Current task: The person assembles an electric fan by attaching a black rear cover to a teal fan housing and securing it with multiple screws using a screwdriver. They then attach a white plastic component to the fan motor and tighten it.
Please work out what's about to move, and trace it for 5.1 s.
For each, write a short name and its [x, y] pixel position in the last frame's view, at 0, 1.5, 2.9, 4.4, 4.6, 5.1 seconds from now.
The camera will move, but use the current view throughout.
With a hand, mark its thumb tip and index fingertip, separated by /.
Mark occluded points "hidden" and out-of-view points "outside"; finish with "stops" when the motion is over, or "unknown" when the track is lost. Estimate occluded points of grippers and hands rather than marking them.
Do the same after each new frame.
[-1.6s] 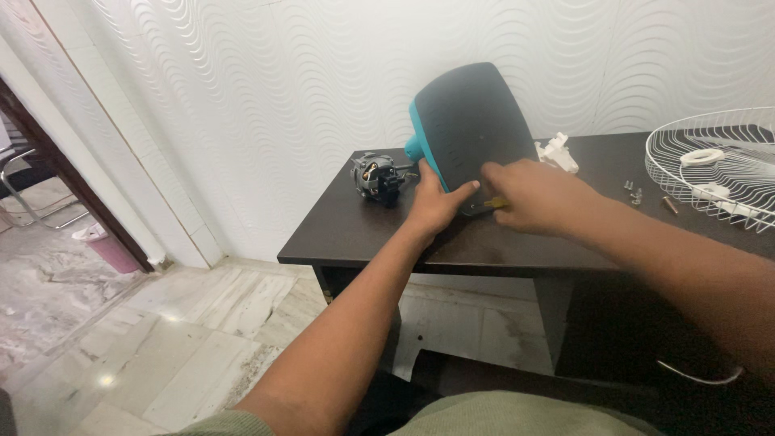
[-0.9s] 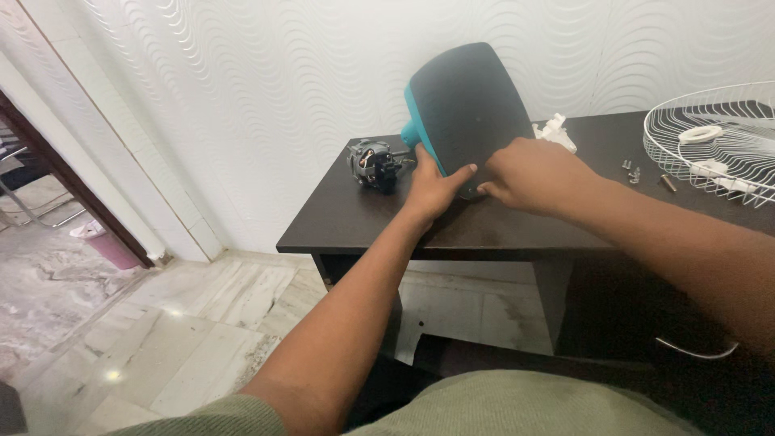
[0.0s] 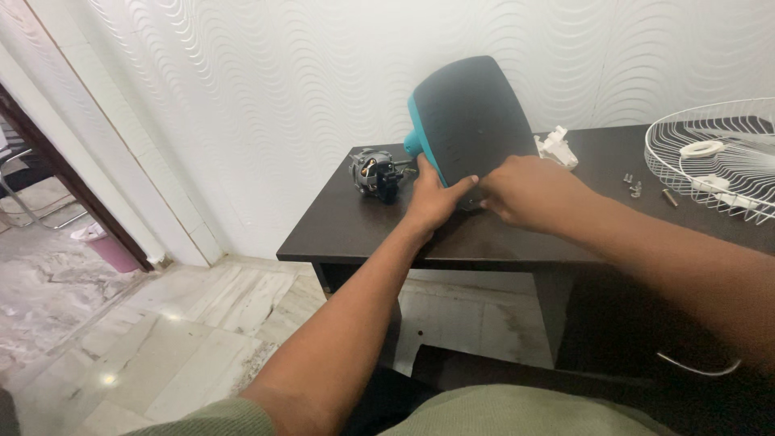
yellow screwdriver: [482, 200] hidden [553, 204] [572, 208] stops
left hand: [474, 179]/[439, 151] [479, 186]/[446, 152] [472, 177]/[449, 155] [460, 166]/[432, 157] [460, 167]/[431, 156] [471, 179]/[427, 152]
right hand: [490, 207]/[492, 200] [489, 205]/[497, 200] [548, 212]/[557, 194] [629, 194]/[641, 181] [630, 194]/[640, 178] [607, 166]/[617, 161]

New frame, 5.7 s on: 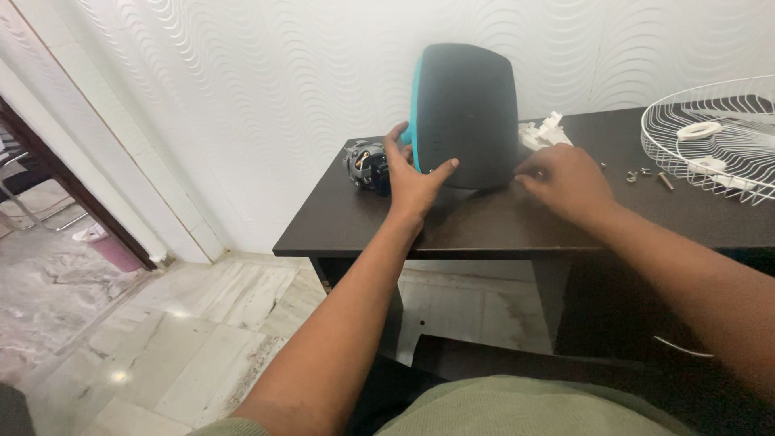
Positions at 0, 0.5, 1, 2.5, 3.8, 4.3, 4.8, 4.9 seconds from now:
yellow screwdriver: hidden hidden hidden hidden [555, 183] [545, 168] [542, 178] [542, 178]
left hand: [456, 164]/[407, 123] [449, 160]/[444, 153] [451, 163]/[437, 149] [462, 166]/[445, 150] [458, 165]/[441, 149] stops
right hand: [521, 180]/[521, 171] [516, 184]/[512, 169] [508, 188]/[504, 176] [506, 181]/[507, 172] [555, 187]/[568, 179] [537, 175]/[530, 164] [537, 187]/[529, 175] [537, 187]/[529, 177]

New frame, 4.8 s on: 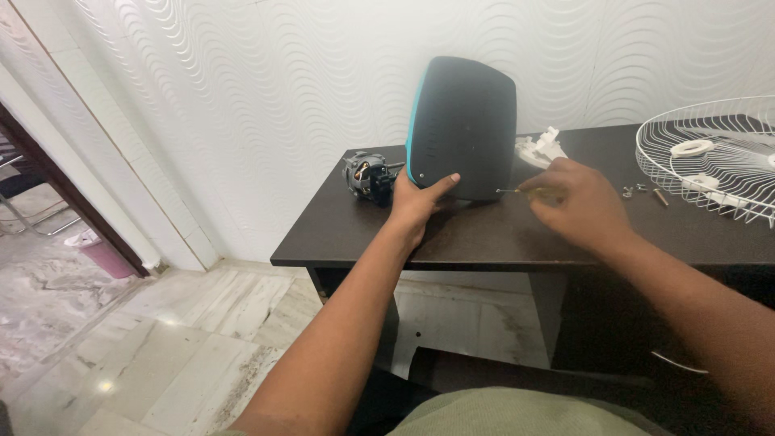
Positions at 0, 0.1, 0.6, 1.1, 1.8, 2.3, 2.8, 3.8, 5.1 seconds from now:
right hand: [533, 200]/[525, 189] [533, 201]/[525, 190] [534, 200]/[525, 190] [524, 203]/[528, 194] [523, 201]/[534, 188] [526, 198]/[540, 183] [525, 202]/[541, 187] [524, 201]/[542, 182] [524, 199]/[539, 189]

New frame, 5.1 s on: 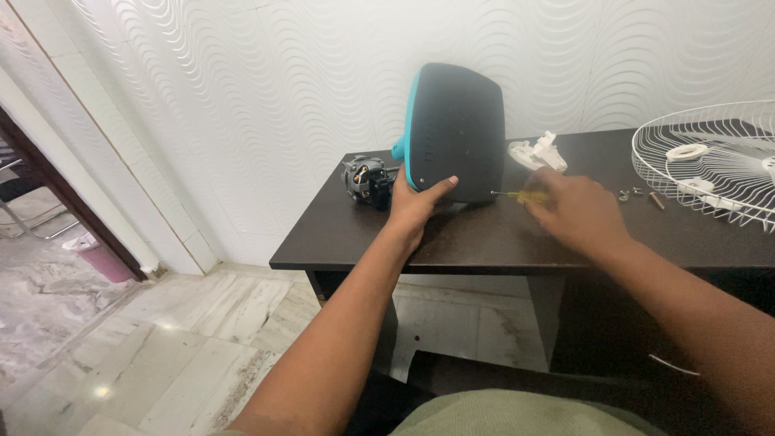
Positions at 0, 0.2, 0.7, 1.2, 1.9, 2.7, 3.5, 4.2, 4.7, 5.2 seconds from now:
yellow screwdriver: [528, 196] [520, 195] [521, 196] [514, 198] [515, 200] [515, 197] [508, 197] [510, 194] [510, 194] [523, 184]
left hand: [453, 179]/[431, 160] [455, 182]/[442, 167] [455, 182]/[440, 169] [457, 181]/[450, 165] [456, 184]/[451, 171] [456, 180]/[444, 169] [454, 178]/[446, 162] [454, 179]/[445, 164] [456, 179]/[447, 166] [443, 162]/[454, 166]
right hand: [522, 202]/[537, 192] [520, 200]/[541, 199] [520, 203]/[531, 194] [517, 200]/[530, 190] [523, 201]/[529, 191] [526, 205]/[517, 196] [508, 198]/[522, 210] [510, 190]/[522, 202] [513, 190]/[524, 201] [511, 191]/[516, 182]

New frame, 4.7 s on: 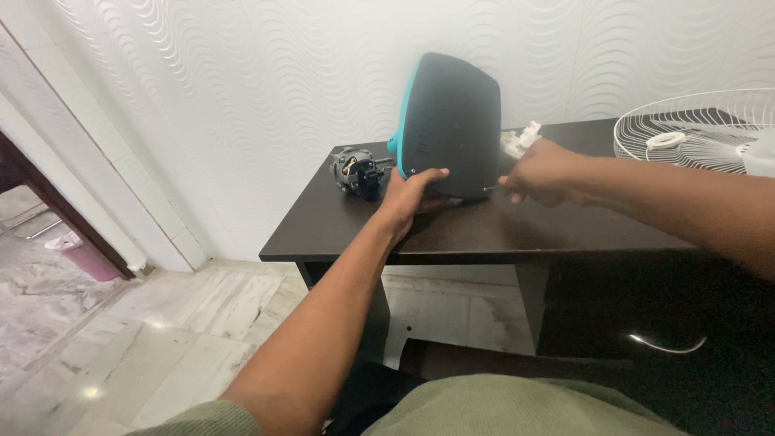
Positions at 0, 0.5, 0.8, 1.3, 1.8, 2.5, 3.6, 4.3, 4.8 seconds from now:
yellow screwdriver: [499, 187] [511, 176] [473, 194] [470, 192] [453, 191] [472, 196] [565, 205] stops
left hand: [445, 172]/[437, 159] [432, 155]/[443, 159] [439, 162]/[441, 156] [442, 166]/[442, 159] [440, 167]/[441, 164] [444, 167]/[444, 161] [443, 171]/[432, 156] [437, 154]/[423, 142] [426, 149]/[408, 143]
right hand: [502, 182]/[513, 193] [500, 183]/[504, 174] [469, 204]/[464, 189] [465, 202]/[459, 188] [453, 197]/[454, 192] [483, 196]/[480, 192] [585, 176]/[582, 176] [565, 188]/[560, 178] [539, 163]/[520, 145]

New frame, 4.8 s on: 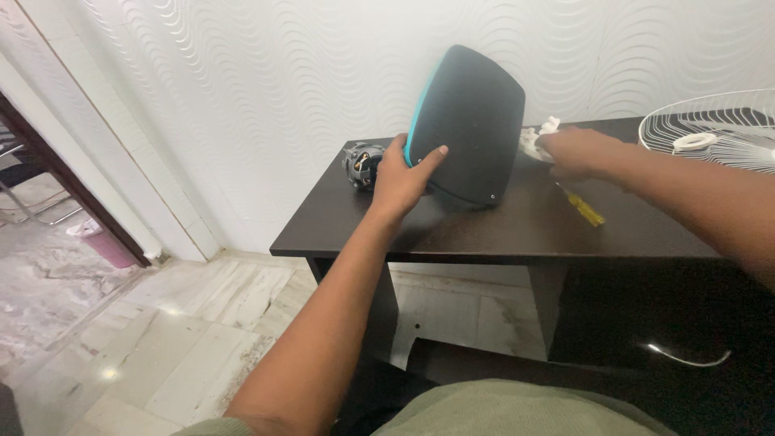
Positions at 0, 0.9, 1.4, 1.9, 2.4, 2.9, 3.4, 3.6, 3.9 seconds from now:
teal fan housing with black cover: [466, 126] [474, 135] [482, 131] [487, 125] [490, 125] [494, 116] [507, 107] stops
white plastic component: [541, 139] [561, 150] [587, 157] [606, 160] stops
small silver screw: hidden hidden hidden hidden hidden [516, 191] [493, 186] stops
left hand: [445, 149]/[426, 142] [446, 134]/[416, 130] [459, 166]/[423, 135] [449, 147]/[441, 146] [455, 88]/[427, 85] [490, 151]/[457, 135] [485, 156]/[467, 144] stops
right hand: [560, 166]/[541, 147] [586, 183]/[585, 171] [605, 179]/[608, 168] [525, 193]/[517, 173] [514, 201]/[502, 166] [523, 195]/[518, 171] [496, 187]/[500, 177] stops

